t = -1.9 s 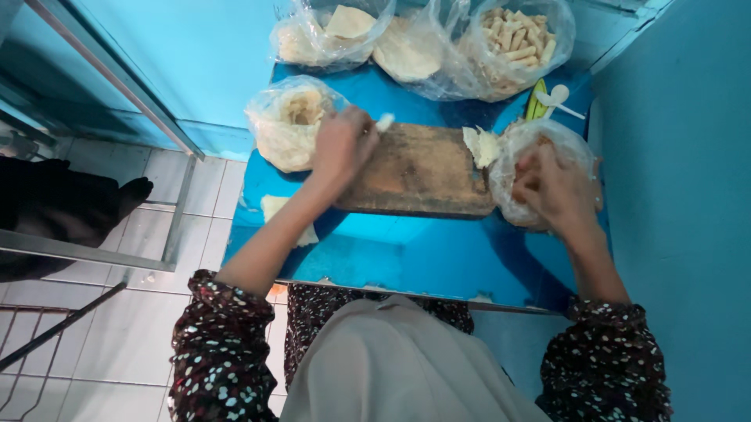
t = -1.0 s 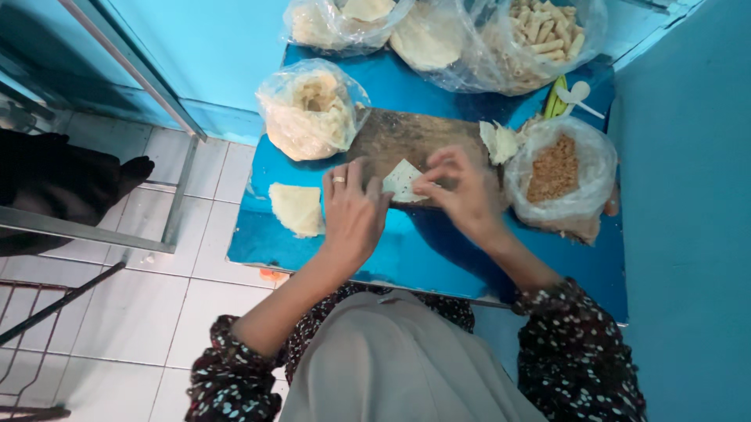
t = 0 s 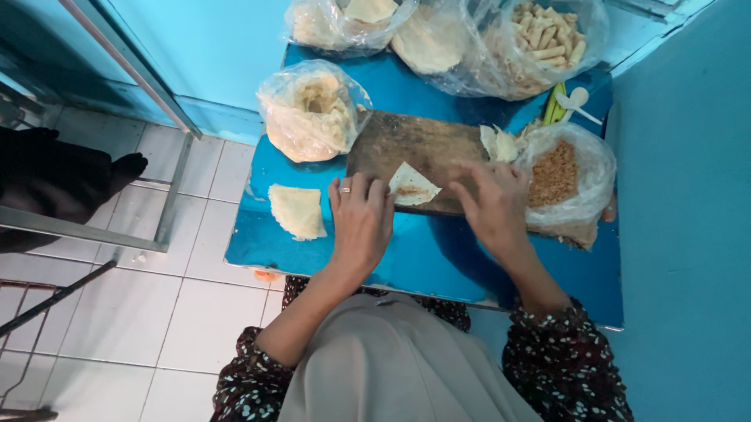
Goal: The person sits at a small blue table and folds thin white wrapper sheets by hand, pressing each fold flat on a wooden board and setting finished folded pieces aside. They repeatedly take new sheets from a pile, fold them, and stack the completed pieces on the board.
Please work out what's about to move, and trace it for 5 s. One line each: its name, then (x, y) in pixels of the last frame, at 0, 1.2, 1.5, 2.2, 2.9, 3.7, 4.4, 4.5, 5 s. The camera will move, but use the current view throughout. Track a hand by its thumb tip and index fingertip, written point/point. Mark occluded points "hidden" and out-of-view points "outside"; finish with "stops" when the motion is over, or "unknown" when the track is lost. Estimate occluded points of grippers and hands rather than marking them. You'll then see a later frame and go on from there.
left hand: (391, 196)/(386, 190) (395, 190)/(392, 181) (395, 187)/(392, 180) (386, 195)/(385, 186) (388, 202)/(393, 189) (398, 187)/(395, 179) (396, 192)/(394, 183) (396, 199)/(394, 187) (402, 181)/(399, 174)
right hand: (449, 187)/(452, 163) (430, 198)/(438, 187) (431, 187)/(438, 184) (439, 189)/(441, 185) (416, 196)/(415, 182) (415, 189)/(419, 183) (412, 195)/(416, 186) (414, 193)/(416, 185) (413, 188)/(418, 179)

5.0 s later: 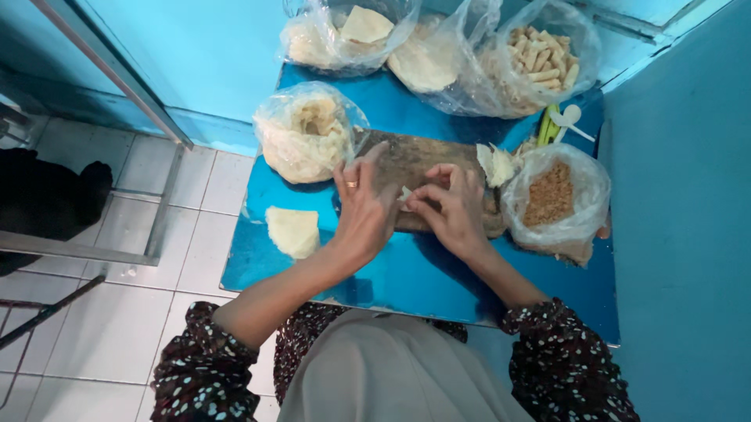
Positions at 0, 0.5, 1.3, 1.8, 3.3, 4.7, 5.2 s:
small white wrapper sheet: (405, 198) (405, 196) (406, 182) hidden hidden hidden hidden
stack of white wrapper sheets: (293, 231) (293, 231) (293, 231) (296, 234) (472, 189) (401, 168) (387, 240)
clear plastic bag of round wrappers: (427, 59) (427, 59) (427, 59) (427, 59) (453, 49) (427, 62) (427, 62)
left hand: (400, 202)/(397, 195) (400, 201)/(398, 192) (335, 185)/(335, 153) (282, 231)/(264, 215) (439, 59)/(435, 48) (376, 391)/(406, 367) (310, 251)/(327, 232)
right hand: (410, 207)/(415, 198) (412, 202)/(417, 192) (412, 160)/(418, 152) (459, 141)/(464, 132) (467, 171)/(474, 154) (400, 149)/(400, 128) (392, 242)/(391, 226)

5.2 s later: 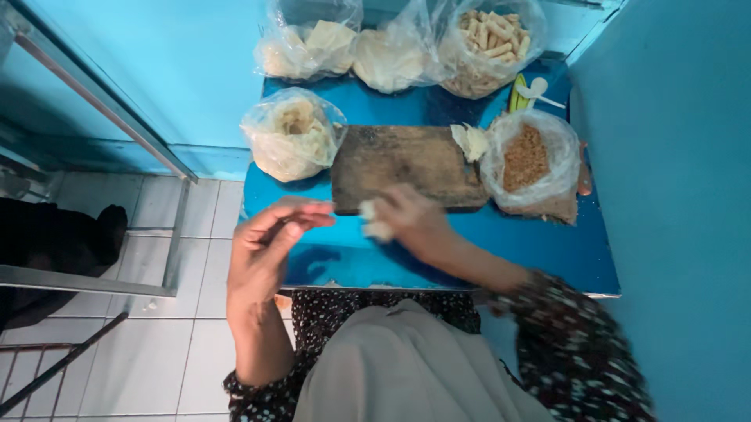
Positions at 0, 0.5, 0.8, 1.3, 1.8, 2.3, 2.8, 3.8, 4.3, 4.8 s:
stack of white wrapper sheets: (375, 219) (297, 194) (386, 239) (442, 177) (407, 144) (391, 178) (394, 169) (371, 187) (373, 191) (371, 196)
left hand: (300, 228)/(314, 212) (246, 217)/(253, 204) (261, 209)/(268, 196) (425, 194)/(428, 165) (363, 162)/(401, 166) (362, 176)/(390, 164) (347, 186)/(374, 167) (378, 199)/(390, 193) (346, 192)/(376, 184) (337, 192)/(376, 185)
right hand: (383, 224)/(379, 208) (309, 199)/(297, 186) (398, 261)/(387, 254) (452, 169)/(434, 146) (426, 152)/(425, 112) (402, 209)/(404, 177) (418, 171)/(418, 140) (396, 205)/(393, 196) (395, 218)/(390, 191) (400, 222)/(396, 204)

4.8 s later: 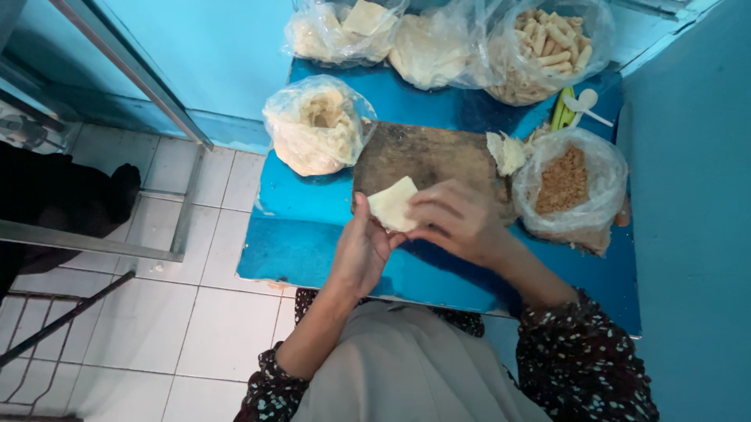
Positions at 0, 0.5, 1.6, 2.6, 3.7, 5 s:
stack of white wrapper sheets: (394, 205) (400, 206) (400, 212) (410, 225) (366, 221) (374, 222)
left hand: (358, 195)/(399, 190) (383, 207)/(410, 200) (399, 217)/(410, 213) (406, 232)/(415, 217) (349, 220)/(358, 198) (361, 222)/(355, 191)
right hand: (420, 235)/(420, 217) (416, 231)/(414, 222) (416, 229)/(414, 213) (427, 214)/(427, 189) (426, 169)/(418, 162) (434, 188)/(433, 183)

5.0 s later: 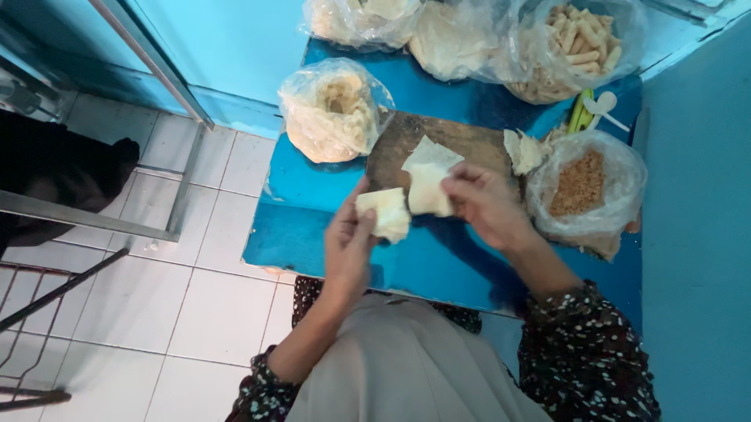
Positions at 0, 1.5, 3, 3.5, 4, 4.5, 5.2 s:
stack of white wrapper sheets: (384, 215) (332, 221) stops
small white wrapper sheet: (429, 191) (434, 178) stops
left hand: (372, 214)/(367, 181) (454, 228)/(421, 179) (443, 213)/(410, 165) (427, 201)/(412, 160) (427, 201)/(409, 163) (427, 201)/(407, 165) (425, 200)/(415, 158)
right hand: (448, 183)/(447, 179) (420, 124)/(385, 105) (441, 160)/(425, 138) (437, 197)/(423, 162) (471, 167)/(467, 134) (433, 188)/(425, 156) (585, 175)/(586, 162)

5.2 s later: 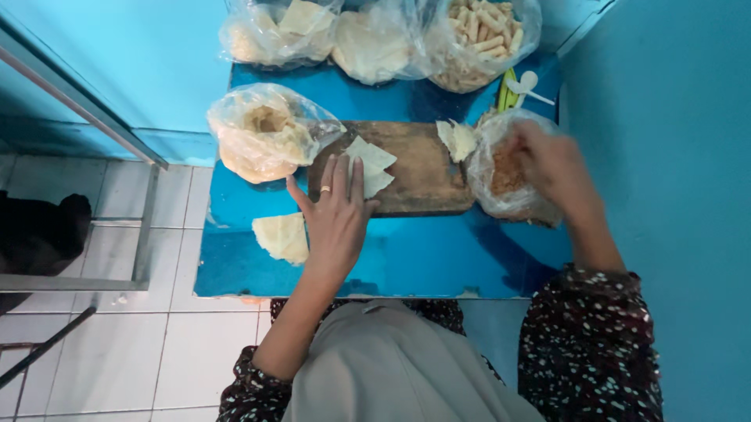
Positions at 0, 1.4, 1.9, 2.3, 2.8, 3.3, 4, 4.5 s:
small white wrapper sheet: (374, 181) (351, 185) (362, 180) stops
left hand: (373, 201)/(354, 162) (335, 194)/(327, 193) (336, 191)/(329, 189) (331, 196)/(331, 184) (340, 190)/(344, 182) (333, 193)/(329, 177) (344, 191)/(349, 172) (352, 192)/(354, 183)
right hand: (516, 152)/(514, 139) (374, 196)/(355, 179) (402, 169)/(396, 142) (383, 176)/(381, 151) (389, 179)/(386, 150) (385, 178)/(386, 153) (377, 180)/(377, 149) (372, 185)/(369, 157)

